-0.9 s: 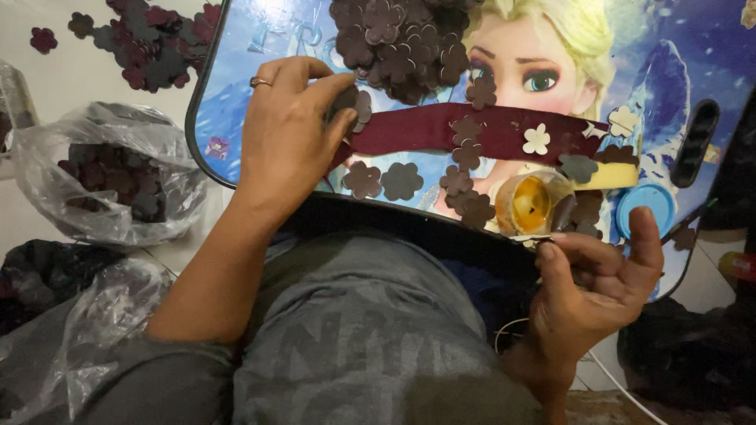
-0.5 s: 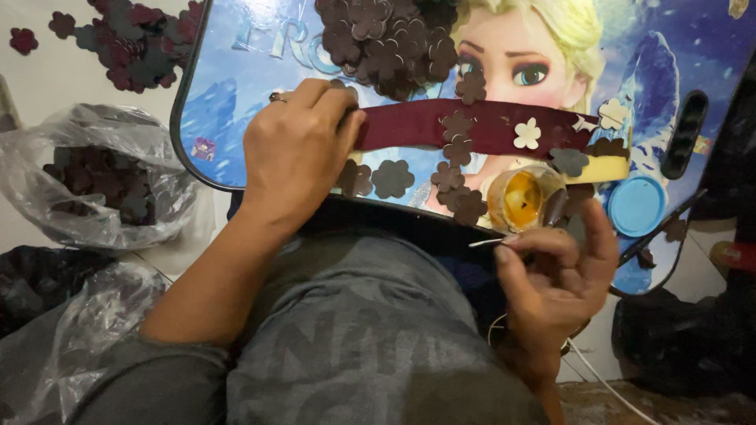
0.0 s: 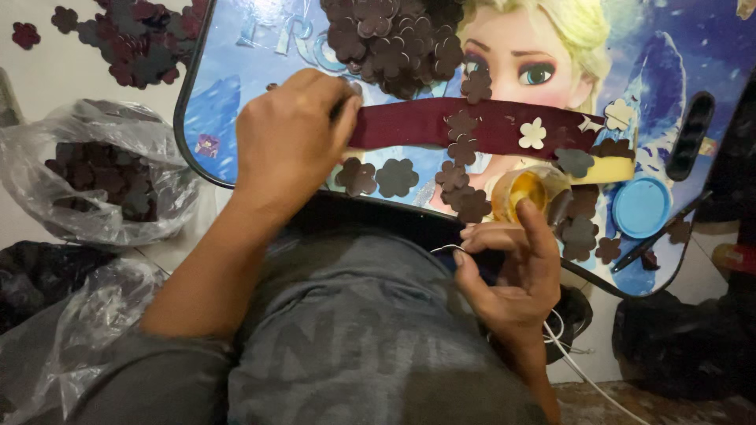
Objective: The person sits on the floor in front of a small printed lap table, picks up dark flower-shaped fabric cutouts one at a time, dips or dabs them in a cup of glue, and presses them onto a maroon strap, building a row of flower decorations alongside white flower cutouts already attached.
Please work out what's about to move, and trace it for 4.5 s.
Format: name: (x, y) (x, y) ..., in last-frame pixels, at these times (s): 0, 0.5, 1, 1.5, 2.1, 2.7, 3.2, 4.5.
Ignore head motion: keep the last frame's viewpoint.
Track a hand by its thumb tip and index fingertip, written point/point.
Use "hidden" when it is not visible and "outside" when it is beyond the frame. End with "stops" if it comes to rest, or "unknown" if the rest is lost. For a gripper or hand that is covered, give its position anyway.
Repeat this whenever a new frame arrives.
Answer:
dark brown flower cutout: (448, 248) (435, 248) (436, 246) (430, 242) (441, 256) (462, 233) (449, 239) (454, 236)
dark brown flower cutout: (357, 177) (375, 178) (393, 179) (413, 179) (441, 203) (451, 222) (447, 235) (453, 233)
left hand: (357, 97)/(346, 96) (396, 183)/(393, 166) (387, 203)/(397, 186) (397, 185)/(405, 167) (417, 191)/(442, 186) (430, 219)/(455, 202) (430, 232)/(449, 179) (437, 241)/(432, 154)
right hand: (459, 253)/(529, 198) (444, 254)/(502, 201) (446, 252)/(505, 197) (440, 248)/(500, 189) (458, 262)/(526, 183) (481, 232)/(540, 165) (474, 241)/(533, 164) (470, 243)/(530, 173)

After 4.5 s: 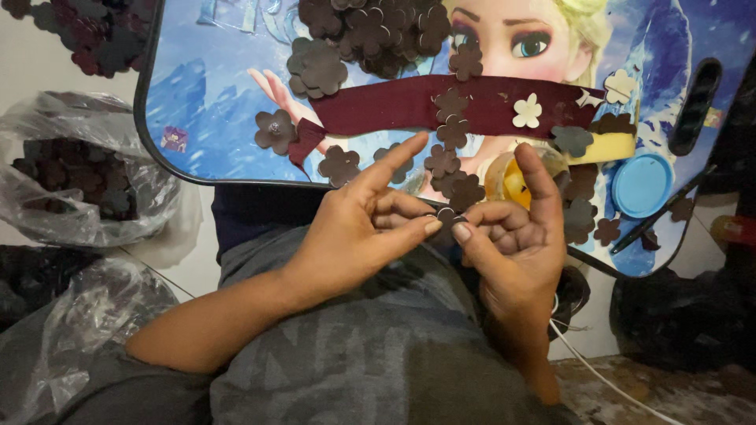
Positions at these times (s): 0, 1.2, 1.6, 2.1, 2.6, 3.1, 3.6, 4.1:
right hand: (463, 230)/(525, 153) (459, 234)/(518, 156) (457, 235)/(518, 155) (462, 229)/(519, 156) (459, 231)/(517, 153) (466, 230)/(520, 156) (481, 222)/(525, 158) (452, 231)/(511, 157)

